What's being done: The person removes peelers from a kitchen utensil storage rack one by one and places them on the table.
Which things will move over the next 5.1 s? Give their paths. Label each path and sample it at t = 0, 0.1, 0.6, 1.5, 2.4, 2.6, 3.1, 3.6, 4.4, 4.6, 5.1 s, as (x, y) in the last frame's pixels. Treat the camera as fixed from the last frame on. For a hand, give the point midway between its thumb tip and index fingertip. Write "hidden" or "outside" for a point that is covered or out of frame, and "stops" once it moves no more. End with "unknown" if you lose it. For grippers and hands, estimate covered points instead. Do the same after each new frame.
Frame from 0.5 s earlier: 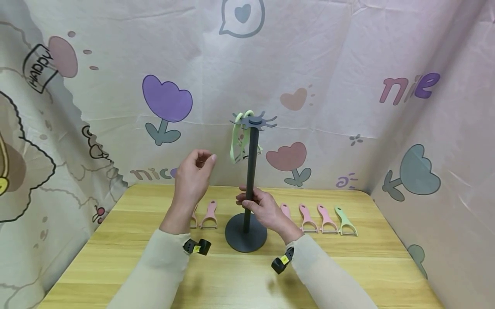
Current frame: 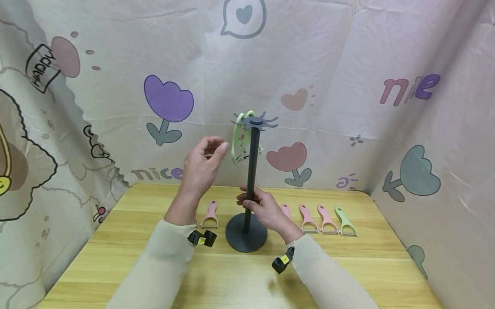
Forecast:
light green peeler: (237, 139) (237, 139) (237, 139) (237, 137) (237, 137) (237, 137) (236, 134) (232, 131) (224, 133) (222, 135) (221, 143)
left hand: (219, 143) (221, 141) (228, 135) (233, 136) (234, 138) (234, 137) (232, 135) (228, 130) (221, 136) (219, 138) (217, 146)

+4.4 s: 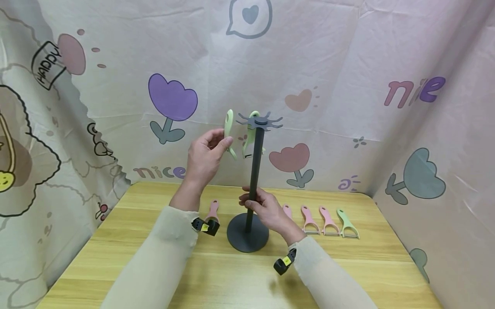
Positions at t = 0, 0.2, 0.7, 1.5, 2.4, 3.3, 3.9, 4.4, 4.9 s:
light green peeler: (228, 133) (226, 135) (224, 142) (201, 164) (187, 179) (175, 196) (174, 206) stops
left hand: (225, 136) (223, 138) (220, 146) (196, 165) (180, 183) (168, 201) (166, 212) (168, 214) (169, 215)

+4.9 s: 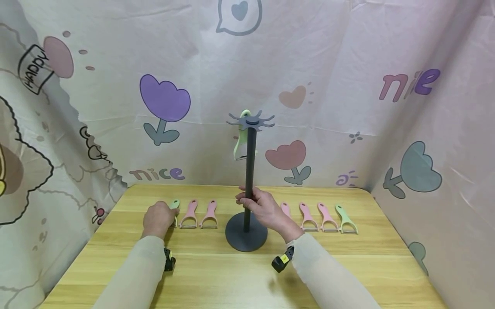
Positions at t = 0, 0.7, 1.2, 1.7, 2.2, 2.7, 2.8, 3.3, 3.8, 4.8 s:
left hand: (166, 217) (166, 217) (165, 217) (165, 216) (165, 216) (163, 205) (165, 202) (180, 184) (190, 179) (208, 163)

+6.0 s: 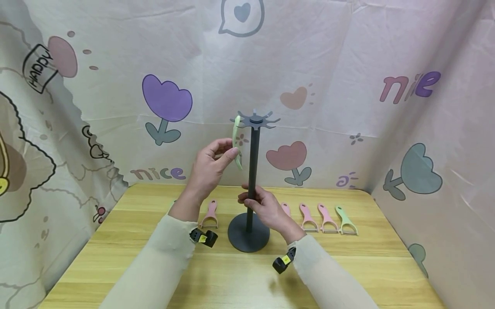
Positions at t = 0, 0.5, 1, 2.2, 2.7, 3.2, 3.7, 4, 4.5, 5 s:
light green peeler: (236, 142) (235, 140) (231, 137) (203, 158) (187, 170) (167, 183) (157, 194) (155, 197) (151, 202) (152, 208)
left hand: (231, 147) (231, 146) (228, 143) (197, 163) (180, 174) (160, 187) (148, 199) (145, 202) (142, 207) (140, 214)

